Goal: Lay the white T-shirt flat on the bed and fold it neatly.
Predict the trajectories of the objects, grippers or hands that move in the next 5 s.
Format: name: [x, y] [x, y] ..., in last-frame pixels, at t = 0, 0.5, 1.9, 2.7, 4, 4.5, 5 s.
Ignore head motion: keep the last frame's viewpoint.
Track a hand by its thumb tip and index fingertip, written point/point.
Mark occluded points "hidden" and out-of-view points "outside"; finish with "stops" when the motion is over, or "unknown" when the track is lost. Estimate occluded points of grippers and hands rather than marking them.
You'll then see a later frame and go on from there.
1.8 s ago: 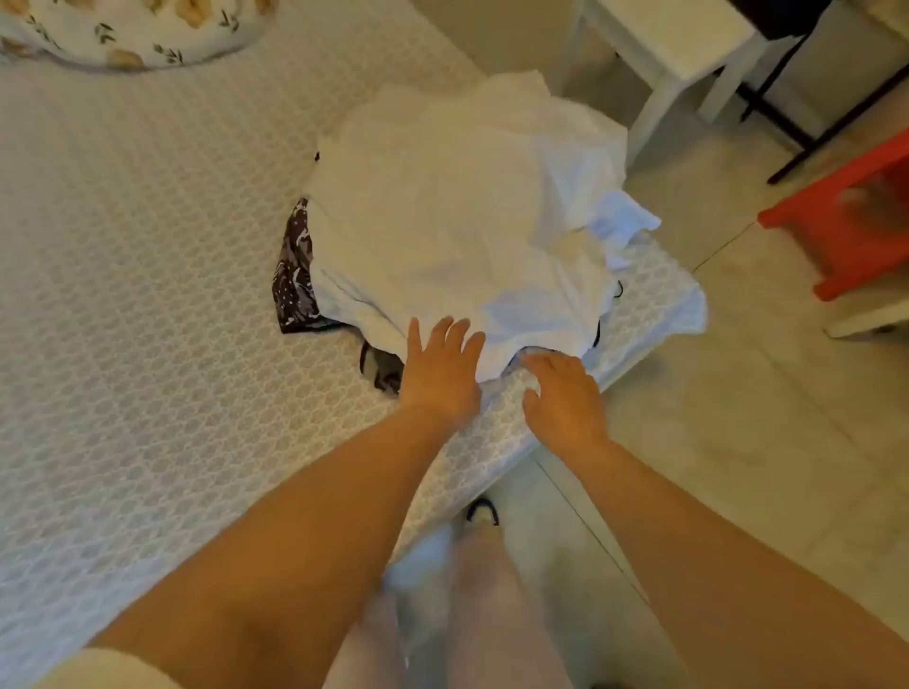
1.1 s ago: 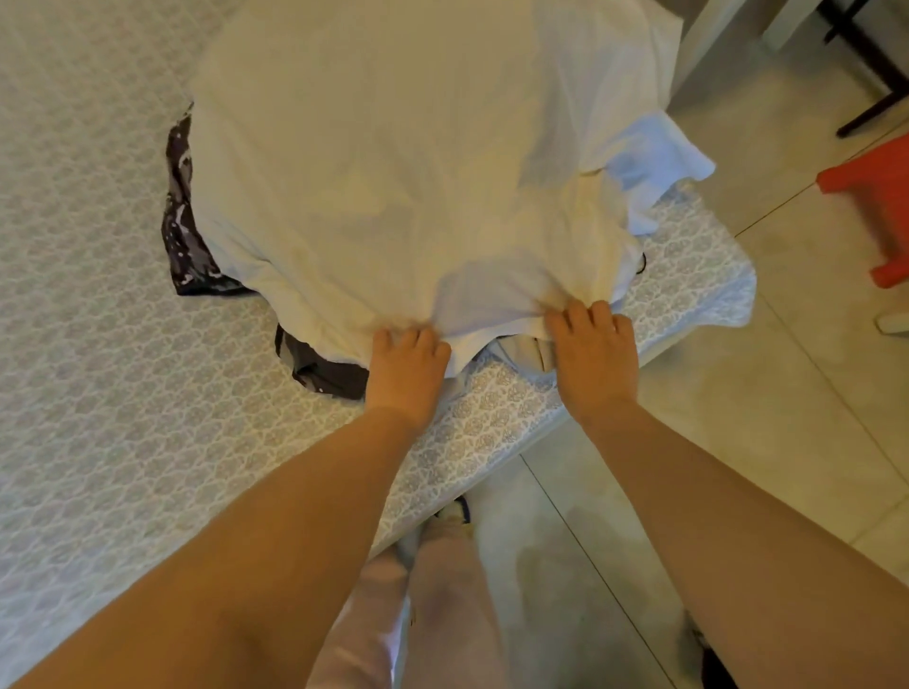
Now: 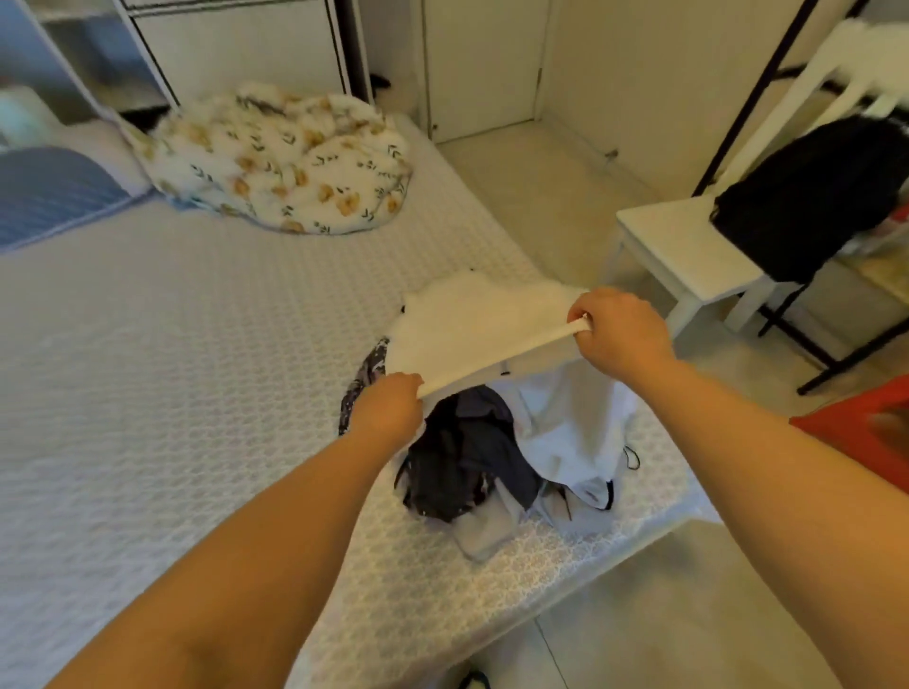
white T-shirt with purple cap print: [504, 341] [311, 291] outside outside [127, 561] [145, 591] [128, 611]
left hand: [406, 391]/[412, 391] [2, 179]/[58, 211] unknown
right hand: [580, 316]/[570, 313] [422, 45]/[437, 66] outside unknown

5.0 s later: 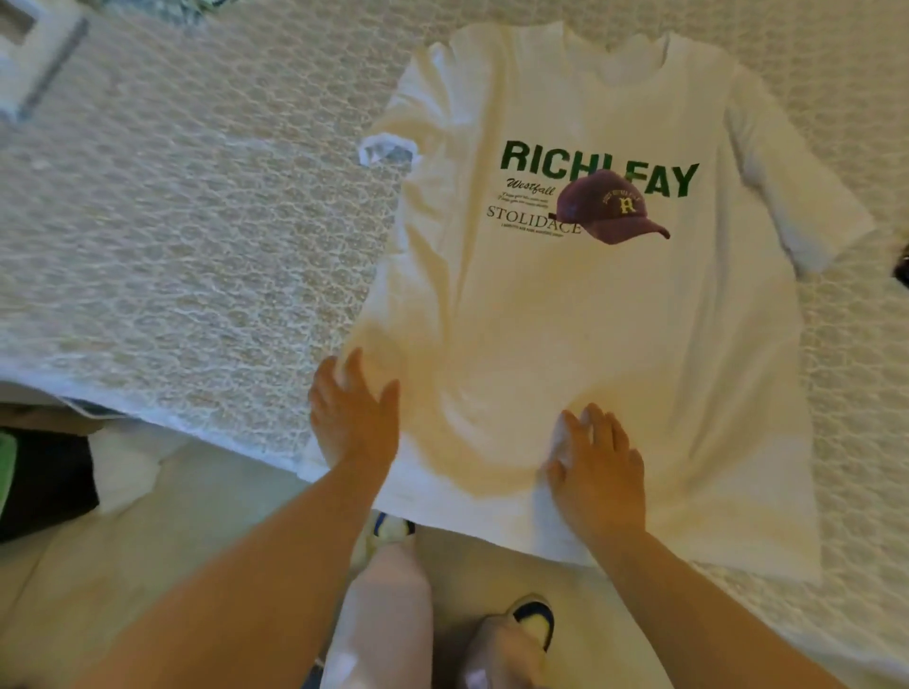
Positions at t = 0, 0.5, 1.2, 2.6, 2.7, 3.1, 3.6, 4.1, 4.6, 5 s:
white T-shirt with purple cap print: [589, 305] [573, 305] [569, 307] [557, 260] [555, 253] [553, 249] [557, 251] [581, 254] [554, 246] [579, 258]
left hand: [391, 378]/[352, 351] [329, 391]/[314, 398] [671, 448]/[672, 393] [737, 288]/[754, 242] [747, 277]/[769, 231] [762, 261]/[792, 219] [759, 278]/[778, 252] [663, 61]/[630, 100] [638, 119]/[659, 97] [656, 170]/[653, 123]
right hand: [551, 449]/[563, 406] [496, 427]/[499, 385] [774, 484]/[786, 483] [795, 219]/[831, 194] [804, 216]/[794, 198] [890, 211]/outside [889, 215]/outside [681, 123]/[689, 71] [741, 146]/[754, 152] [705, 210]/[736, 173]

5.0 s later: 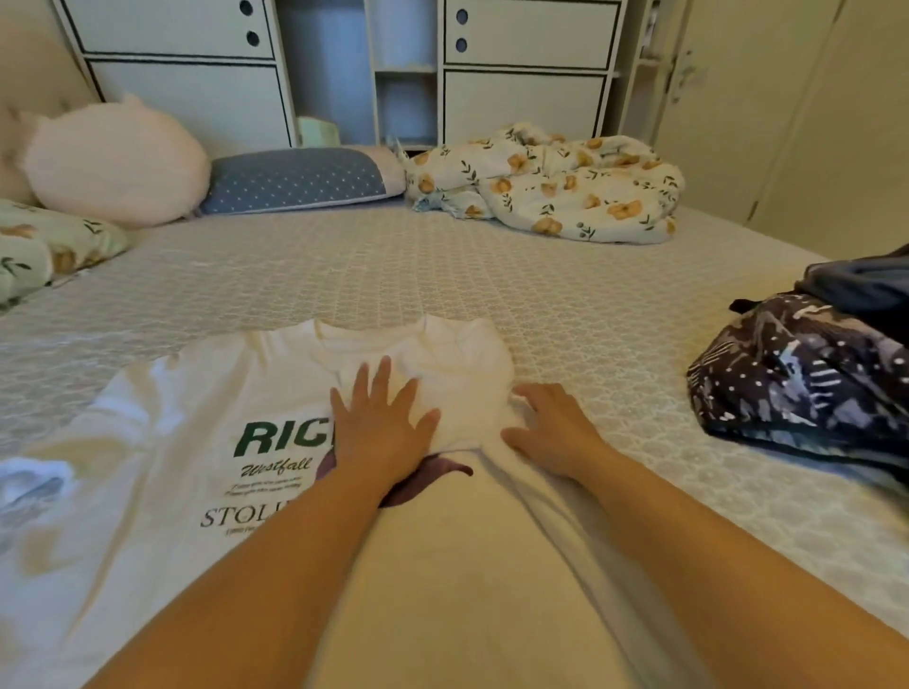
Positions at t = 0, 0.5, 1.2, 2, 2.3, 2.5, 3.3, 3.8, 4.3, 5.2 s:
white T-shirt with purple cap print: [391, 540] [296, 674] outside [385, 622] [366, 569] [336, 570] [345, 555] [326, 554] [333, 568] [302, 567]
left hand: [434, 406]/[414, 368] outside/[621, 639] outside [423, 459]/[428, 415] [366, 404]/[393, 380] [370, 414]/[388, 410] [341, 356]/[299, 315] [347, 394]/[331, 370] [360, 403]/[327, 354] [475, 465]/[444, 412]
right hand: [503, 430]/[513, 389] outside outside [519, 511]/[519, 477] [463, 459]/[465, 447] [461, 423]/[463, 435] [476, 352]/[494, 346] [403, 384]/[418, 357] [396, 489]/[404, 431] [481, 472]/[480, 432]

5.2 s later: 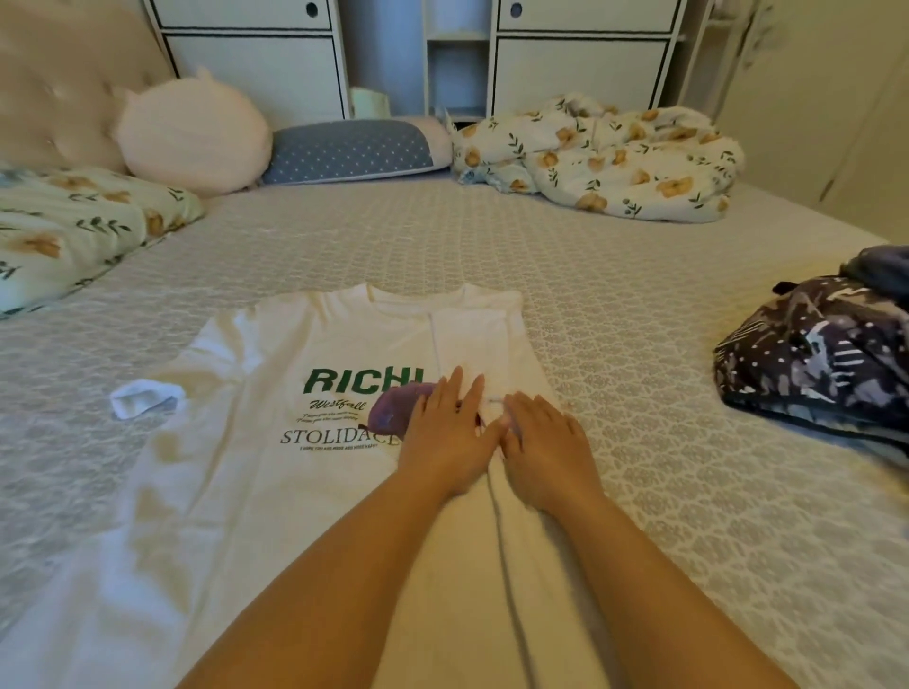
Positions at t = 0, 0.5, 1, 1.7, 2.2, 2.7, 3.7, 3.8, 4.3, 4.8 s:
white T-shirt with purple cap print: [355, 483] [341, 591] [316, 683] [311, 681] outside [359, 628] [375, 475] [398, 468] [416, 471] [434, 450]
left hand: [503, 413]/[478, 369] outside/[567, 601] outside outside outside outside [250, 315]/[244, 315] [326, 303]/[318, 291] [331, 337]/[335, 305] [362, 307]/[360, 302]
right hand: [508, 420]/[509, 388] outside/[642, 596] outside outside outside outside/[284, 651] [328, 354]/[319, 345] [365, 316]/[360, 317] [387, 356]/[403, 325] [448, 338]/[449, 350]

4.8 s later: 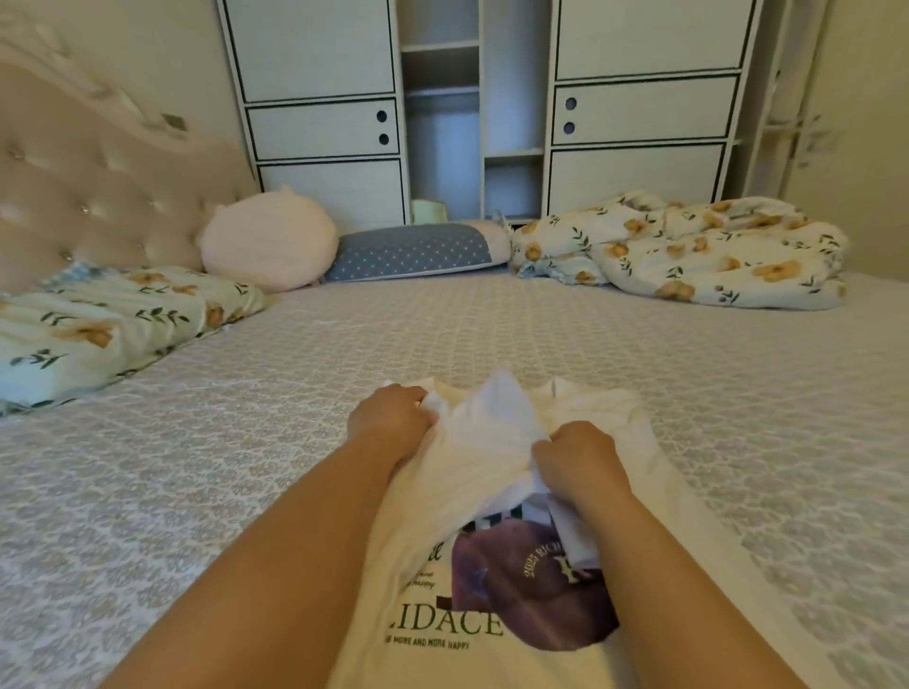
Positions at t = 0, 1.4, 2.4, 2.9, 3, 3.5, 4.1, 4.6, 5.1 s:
white T-shirt with purple cap print: [533, 625] [508, 651] outside hidden hidden hidden hidden hidden hidden
left hand: [430, 405]/[426, 398] [400, 398]/[411, 408] outside unknown
right hand: [547, 449]/[553, 468] [464, 393]/[459, 371] outside unknown

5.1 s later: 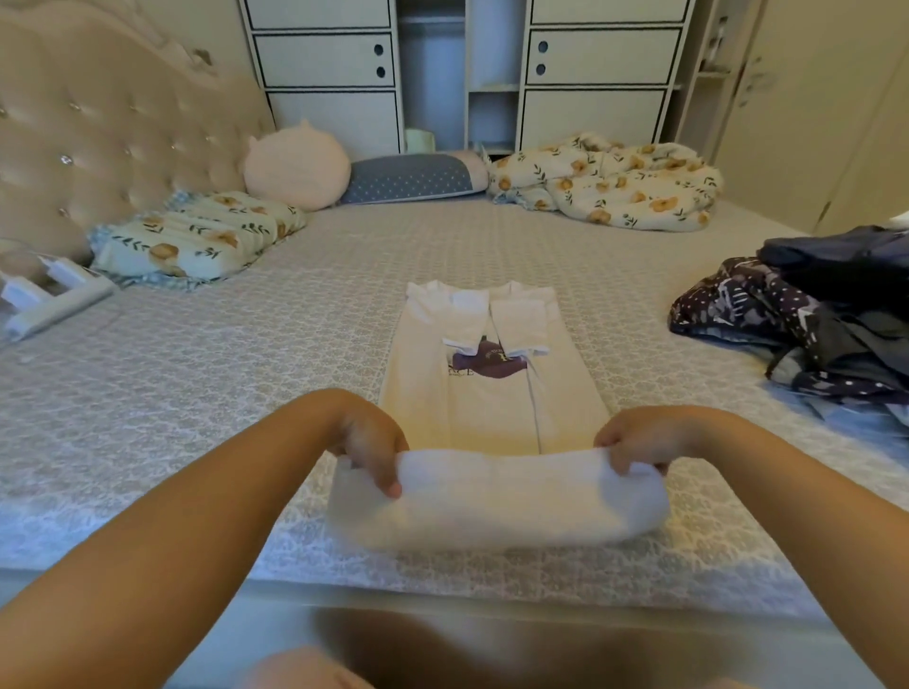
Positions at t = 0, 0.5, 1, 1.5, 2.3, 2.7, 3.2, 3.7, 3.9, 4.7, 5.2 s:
white T-shirt with purple cap print: [494, 412] [490, 392] [491, 395] [493, 391] [491, 396] [491, 393] [490, 389] [506, 404] stops
left hand: [394, 497]/[400, 495] [387, 424]/[366, 433] [367, 429]/[362, 441] [365, 424]/[363, 434] [446, 450]/[421, 411] [437, 499]/[434, 444] [367, 457]/[380, 469] [378, 362]/[387, 380] [405, 423]/[385, 430] [390, 433]/[367, 421] [471, 438]/[457, 399]
right hand: [626, 469]/[617, 475] [602, 420]/[609, 432] [615, 446]/[627, 464] [610, 416]/[612, 437] [539, 453]/[556, 419] [569, 489]/[551, 445] [620, 456]/[620, 475] [630, 368]/[622, 385] [600, 428]/[616, 430] [626, 434]/[636, 451] [534, 443]/[533, 405]

